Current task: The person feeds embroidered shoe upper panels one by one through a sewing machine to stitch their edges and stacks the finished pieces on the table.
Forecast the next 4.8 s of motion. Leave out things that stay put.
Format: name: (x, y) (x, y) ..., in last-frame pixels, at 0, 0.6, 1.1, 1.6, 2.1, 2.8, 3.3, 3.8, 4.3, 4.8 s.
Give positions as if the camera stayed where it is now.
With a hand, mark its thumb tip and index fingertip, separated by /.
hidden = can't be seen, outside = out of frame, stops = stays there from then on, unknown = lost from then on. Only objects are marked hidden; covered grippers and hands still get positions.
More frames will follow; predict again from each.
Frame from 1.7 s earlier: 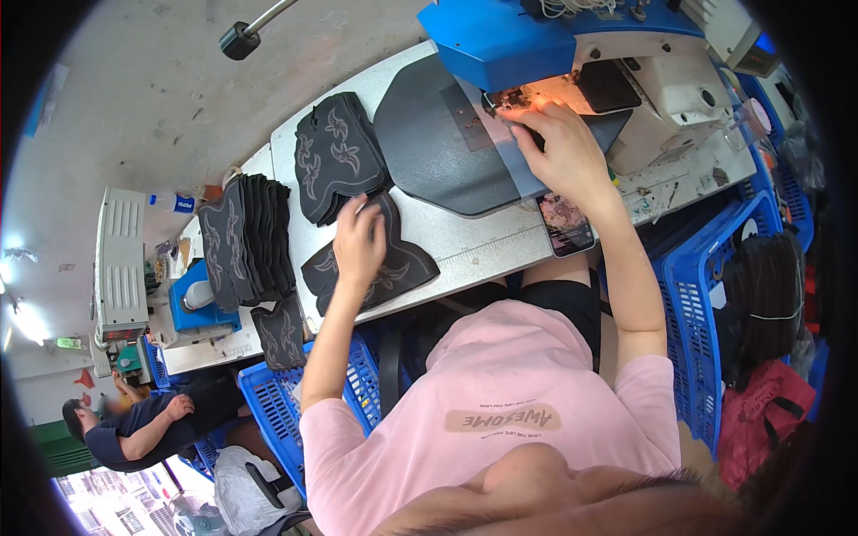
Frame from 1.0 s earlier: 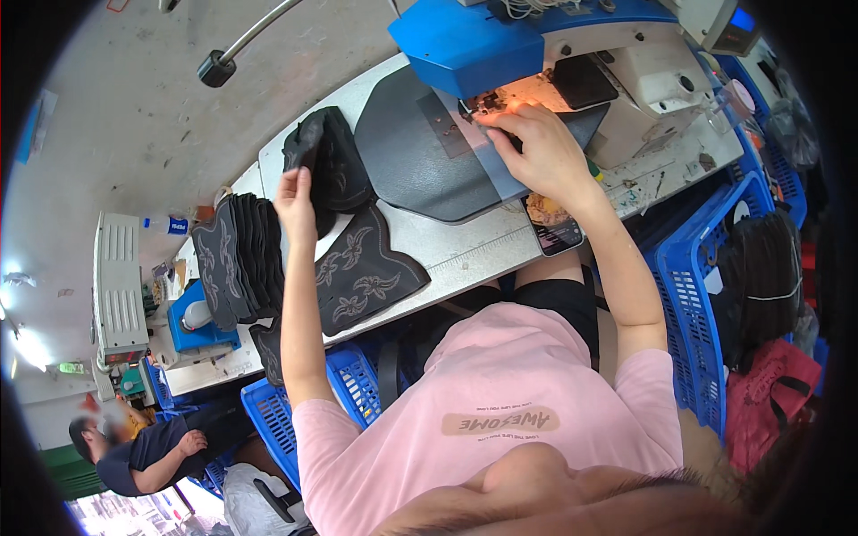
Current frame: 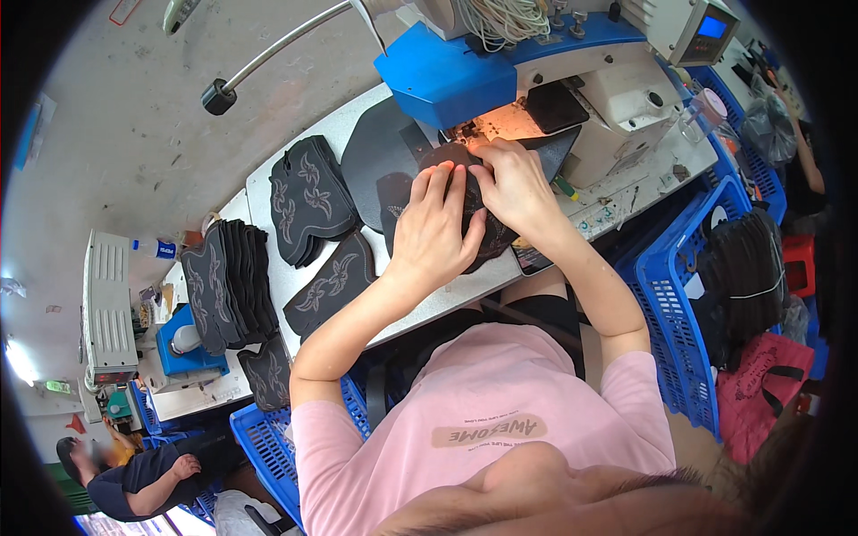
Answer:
black embroidered shoe upper panel: (449, 212) (458, 212) (461, 216) (433, 193) (390, 159) (373, 145) (427, 239) (425, 234) stops
left hand: (477, 214)/(458, 170) (473, 196)/(459, 156) (460, 179)/(448, 149) (453, 172)/(444, 149) (447, 165)/(435, 143) (422, 145)/(404, 119) (455, 197)/(451, 163) (454, 180)/(456, 150) stops
right hand: (476, 167)/(477, 155) (473, 154)/(466, 138) (476, 151)/(473, 143) unknown

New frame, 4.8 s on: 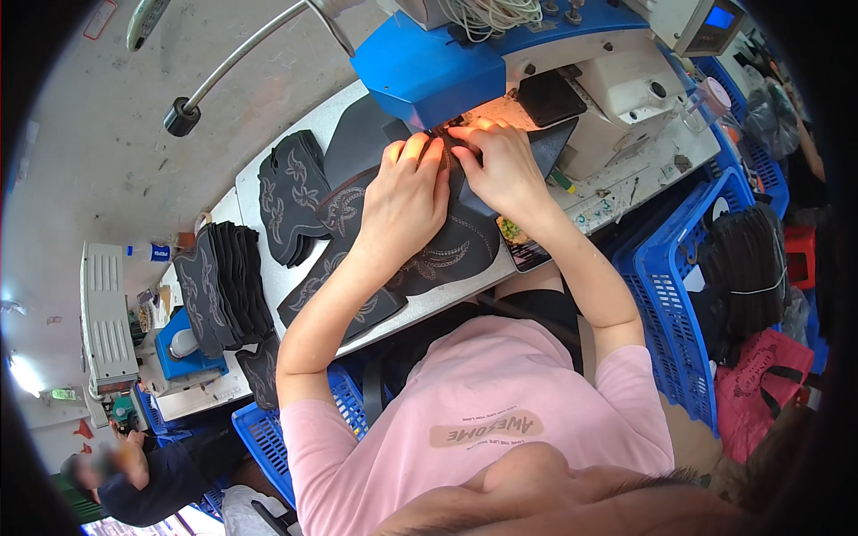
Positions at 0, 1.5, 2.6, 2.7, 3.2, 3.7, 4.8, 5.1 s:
black embroidered shoe upper panel: (413, 230) (397, 185) (361, 155) (362, 155) (352, 176) (362, 184) (339, 290) (340, 289)
left hand: (443, 172)/(438, 143) (439, 162)/(430, 141) (431, 174)/(433, 150) (434, 174)/(434, 148) (421, 164)/(410, 141) (430, 259)/(428, 213) (374, 313)/(372, 287) (404, 309)/(390, 283)
right hand: (458, 149)/(455, 135) (481, 134)/(469, 123) (457, 161)/(453, 152) (456, 162)/(452, 151) (494, 177)/(495, 176) (534, 233)/(533, 216) (515, 236)/(519, 210) (500, 232)/(525, 192)

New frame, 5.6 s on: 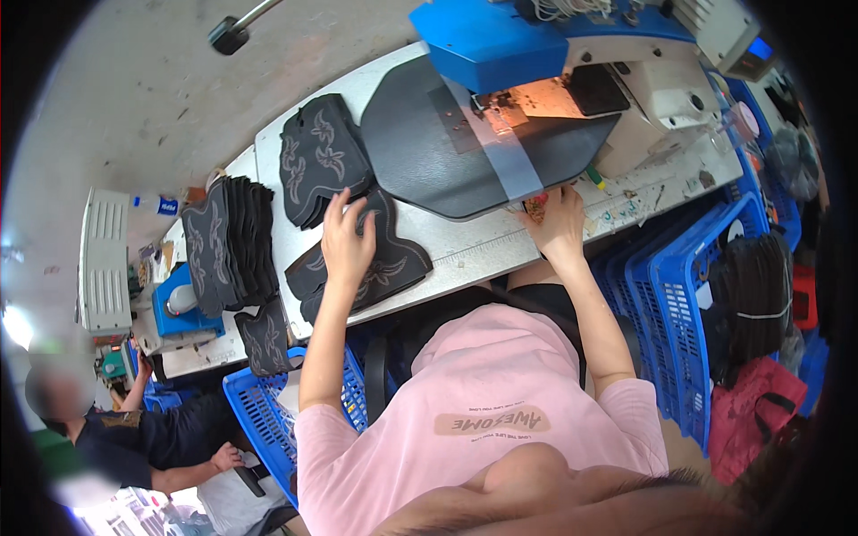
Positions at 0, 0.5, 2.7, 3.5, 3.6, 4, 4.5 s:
black embroidered shoe upper panel: (323, 154) (312, 160) (494, 188) (424, 109) (419, 105) (402, 92) (439, 170)
left hand: (370, 217)/(364, 202) (351, 190)/(348, 181) (478, 135)/(472, 113) (476, 134)/(465, 109) (475, 134)/(461, 108) (468, 117)/(448, 91) (459, 150)/(432, 124)
right hand: (522, 215)/(552, 183) (529, 227)/(530, 208) (508, 123)/(503, 113) (507, 124)/(501, 116) (504, 125)/(498, 116) (501, 133)/(491, 123) (496, 139)/(499, 129)

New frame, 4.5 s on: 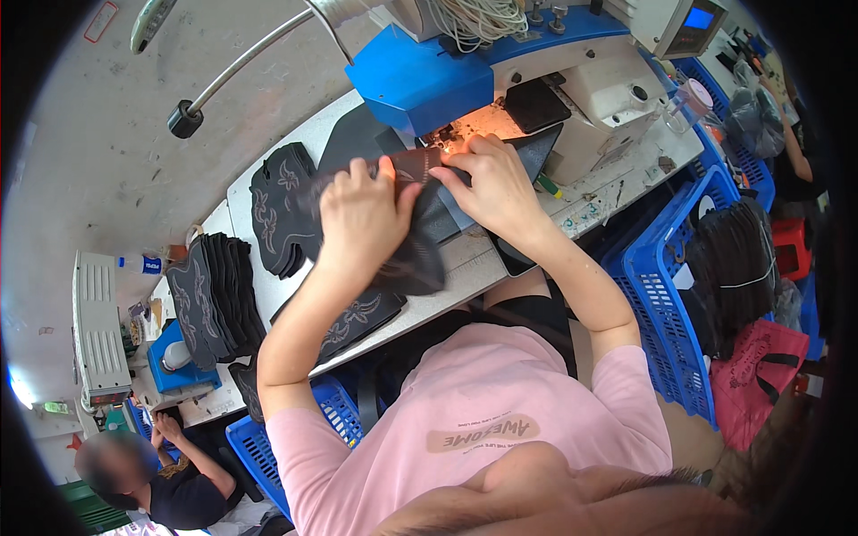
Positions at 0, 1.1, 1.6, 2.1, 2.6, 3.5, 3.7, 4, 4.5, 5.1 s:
black embroidered shoe upper panel: (382, 218) (406, 234) (414, 222) (416, 214) (384, 185) (364, 157) (362, 156) (357, 159) (342, 166) (256, 259)
left hand: (412, 187)/(384, 165) (433, 181)/(427, 151) (433, 179)/(423, 152) (436, 173)/(425, 150) (433, 169)/(420, 146) (418, 168)/(413, 146) (417, 173)/(418, 151) (419, 181)/(422, 156) (418, 170)/(411, 143) (239, 291)/(222, 253)
right hand: (445, 171)/(447, 160) (448, 156)/(449, 145) (455, 164)/(465, 160) (462, 140)/(463, 134) (464, 141)/(453, 131) (451, 164)/(445, 157) (446, 169)/(443, 161) (445, 171)/(441, 160) (447, 169)/(440, 154) (457, 164)/(446, 152)

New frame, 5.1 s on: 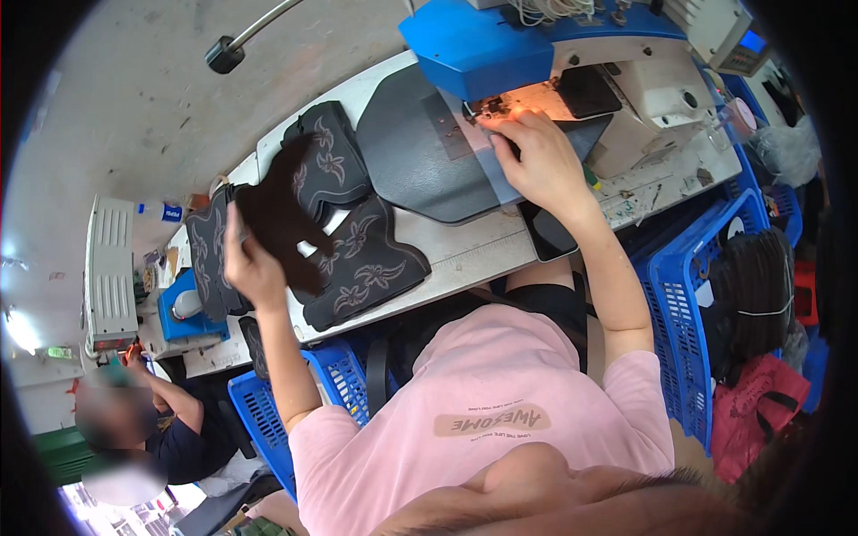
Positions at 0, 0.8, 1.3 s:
black embroidered shoe upper panel: (282, 212) (364, 268) (364, 268)
black embroidered shoe upper panel: (331, 158) (315, 162) (344, 185)
left hand: (259, 245)/(246, 204) (353, 203)/(348, 189) (351, 179)/(355, 182)
right hand: (500, 138)/(490, 125) (499, 140)/(487, 123) (480, 137)/(489, 150)

